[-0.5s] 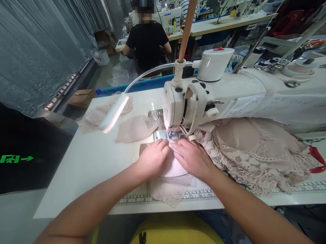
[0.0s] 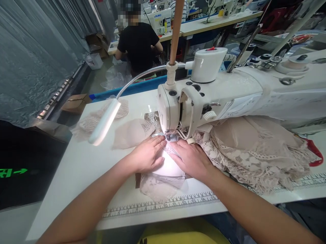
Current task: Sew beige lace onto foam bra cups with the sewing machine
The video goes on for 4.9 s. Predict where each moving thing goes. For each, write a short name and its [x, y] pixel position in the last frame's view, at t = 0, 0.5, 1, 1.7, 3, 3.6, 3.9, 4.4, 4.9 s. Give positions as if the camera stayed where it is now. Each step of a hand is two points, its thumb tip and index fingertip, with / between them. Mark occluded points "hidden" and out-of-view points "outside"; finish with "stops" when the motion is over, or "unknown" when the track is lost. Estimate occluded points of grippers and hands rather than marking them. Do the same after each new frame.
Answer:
foam bra cup with beige lace: [163, 171] [157, 162] [156, 161] [154, 158] [154, 151] [153, 146] [152, 143] stops
left hand: [163, 158]/[166, 141] [156, 151]/[166, 143] [165, 156]/[170, 149] [164, 156]/[171, 148] [164, 149]/[170, 142] [163, 154]/[167, 144] [162, 159]/[158, 155] [156, 151]/[150, 158] [160, 154]/[165, 150]
right hand: [173, 152]/[171, 146] [178, 147]/[171, 143] [177, 151]/[172, 155] [181, 148]/[170, 142] [178, 149]/[169, 147] [178, 150]/[169, 146] [177, 152]/[169, 153] stops

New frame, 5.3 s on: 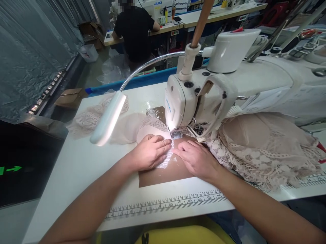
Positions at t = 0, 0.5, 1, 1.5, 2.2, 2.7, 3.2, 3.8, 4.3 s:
foam bra cup with beige lace: [155, 139] [155, 138] [154, 138] [154, 138] [155, 137] [154, 134] [152, 130] [150, 129] [159, 146]
left hand: [167, 156]/[174, 147] [170, 152]/[173, 141] [166, 156]/[172, 151] [167, 158]/[173, 155] [166, 151]/[172, 142] [166, 149]/[172, 141] [164, 146]/[172, 140] [162, 142]/[169, 134] [167, 168]/[160, 159]
right hand: [183, 153]/[173, 153] [183, 148]/[174, 143] [182, 157]/[173, 157] [184, 158]/[176, 159] [183, 161]/[175, 160] [184, 154]/[174, 153] [184, 147]/[174, 142] [185, 147]/[173, 142] [183, 148]/[172, 146]

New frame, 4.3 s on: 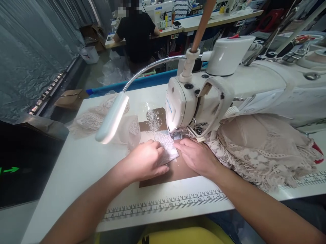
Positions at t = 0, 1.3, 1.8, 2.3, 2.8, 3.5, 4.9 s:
foam bra cup with beige lace: [159, 146] [153, 151] [163, 154] [155, 149] [154, 147] [153, 139] [144, 129]
left hand: [167, 168]/[160, 159] [161, 149]/[156, 154] [168, 158]/[168, 159] [172, 159]/[174, 147] [173, 160]/[173, 144] [164, 152]/[172, 144] [156, 139]/[159, 132]
right hand: [183, 148]/[172, 147] [169, 152]/[169, 156] [192, 172]/[181, 165] [190, 167]/[180, 162] [189, 165]/[181, 162] [186, 159]/[176, 155] [223, 173]/[208, 161]

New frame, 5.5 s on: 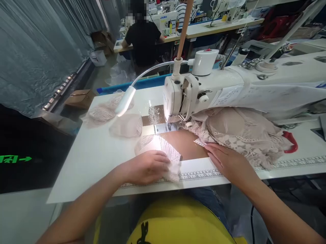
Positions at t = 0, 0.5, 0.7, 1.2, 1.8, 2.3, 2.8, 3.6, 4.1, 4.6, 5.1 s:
foam bra cup with beige lace: [157, 150] [157, 158] [157, 159] [157, 166] [157, 164] [158, 165] [158, 169] [162, 167] [164, 166] [162, 165] [163, 161]
small dark metal thread snips: [214, 161] [211, 166] [206, 165] [169, 139] [169, 137] [167, 144] [169, 145] [168, 143] [170, 141] [170, 137] [175, 137]
left hand: [162, 178]/[172, 174] [154, 143]/[155, 135] [157, 144]/[156, 142] [161, 146]/[159, 147] [160, 144]/[163, 144] [162, 146]/[162, 149] [161, 149]/[162, 151] [152, 144]/[154, 141] [161, 145]/[161, 148] [162, 144]/[162, 149] [161, 147]/[159, 152]
right hand: [211, 153]/[204, 146] [213, 167]/[210, 166] [205, 165]/[201, 164] [161, 142]/[170, 149] [170, 140]/[164, 137] [164, 147]/[162, 145] [165, 148]/[164, 146] [164, 148]/[168, 152] [164, 145]/[166, 149] [162, 144]/[166, 146] [168, 137]/[172, 143]

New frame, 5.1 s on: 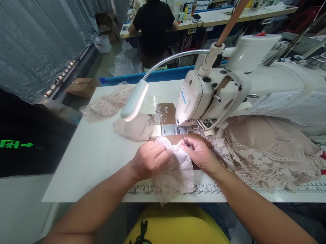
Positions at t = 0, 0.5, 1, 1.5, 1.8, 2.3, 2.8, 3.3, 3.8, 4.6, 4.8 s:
foam bra cup with beige lace: [171, 169] [171, 169] [169, 172] [169, 174] [170, 175] [169, 174] [201, 184] stops
foam bra cup with beige lace: [133, 127] [133, 127] [133, 127] [133, 127] [133, 127] [138, 130] [149, 163] [146, 175] [151, 175] stops
small dark metal thread snips: [188, 144] [189, 146] [182, 146] [180, 150] [180, 149] [178, 148] [176, 146] [174, 145] [174, 147] stops
left hand: [170, 155]/[167, 159] [160, 155]/[156, 150] [171, 148]/[170, 149] [174, 152]/[172, 152] [176, 152]/[173, 155] [149, 130]/[150, 118] [162, 140]/[159, 143] [167, 150]/[163, 145] [169, 150]/[166, 151] [169, 152]/[165, 153] [169, 153]/[163, 154]
right hand: [179, 143]/[183, 151] [177, 152]/[176, 152] [182, 143]/[173, 142] [176, 153]/[172, 149] [174, 150]/[172, 151] [176, 170]/[172, 172] [169, 153]/[169, 147] [166, 148]/[168, 153] [171, 149]/[169, 146] [171, 150]/[171, 148] [168, 150]/[168, 149]

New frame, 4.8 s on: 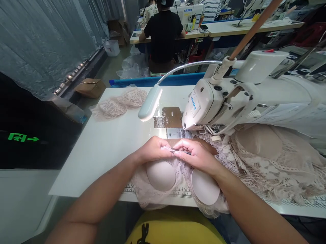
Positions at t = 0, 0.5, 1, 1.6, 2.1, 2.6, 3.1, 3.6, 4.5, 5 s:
foam bra cup with beige lace: [206, 188] [206, 188] [206, 188] [206, 188] [206, 188] [206, 188] [206, 188] [206, 188] [145, 151] [130, 94]
foam bra cup with beige lace: [160, 176] [161, 177] [155, 170] [157, 169] [161, 173] [161, 171] [162, 174] [162, 177] [118, 142] [112, 107]
small dark metal thread snips: [180, 150] [178, 151] [181, 149] [183, 153] [183, 148] [181, 149] [180, 150] [178, 149] [164, 135] hidden
left hand: [175, 155]/[169, 156] [177, 157]/[172, 159] [165, 150]/[162, 147] [161, 152]/[158, 151] [173, 153]/[169, 153] [174, 150]/[168, 154] [176, 153]/[170, 156] [177, 157]/[166, 157] [110, 137]/[112, 137] [115, 112]/[111, 104]
right hand: [175, 152]/[174, 151] [171, 154]/[169, 143] [173, 152]/[174, 151] [174, 156]/[176, 157] [174, 148]/[174, 152] [178, 151]/[175, 147] [174, 151]/[175, 152] [173, 150]/[175, 152] [158, 136]/[156, 140] [143, 117]/[136, 114]

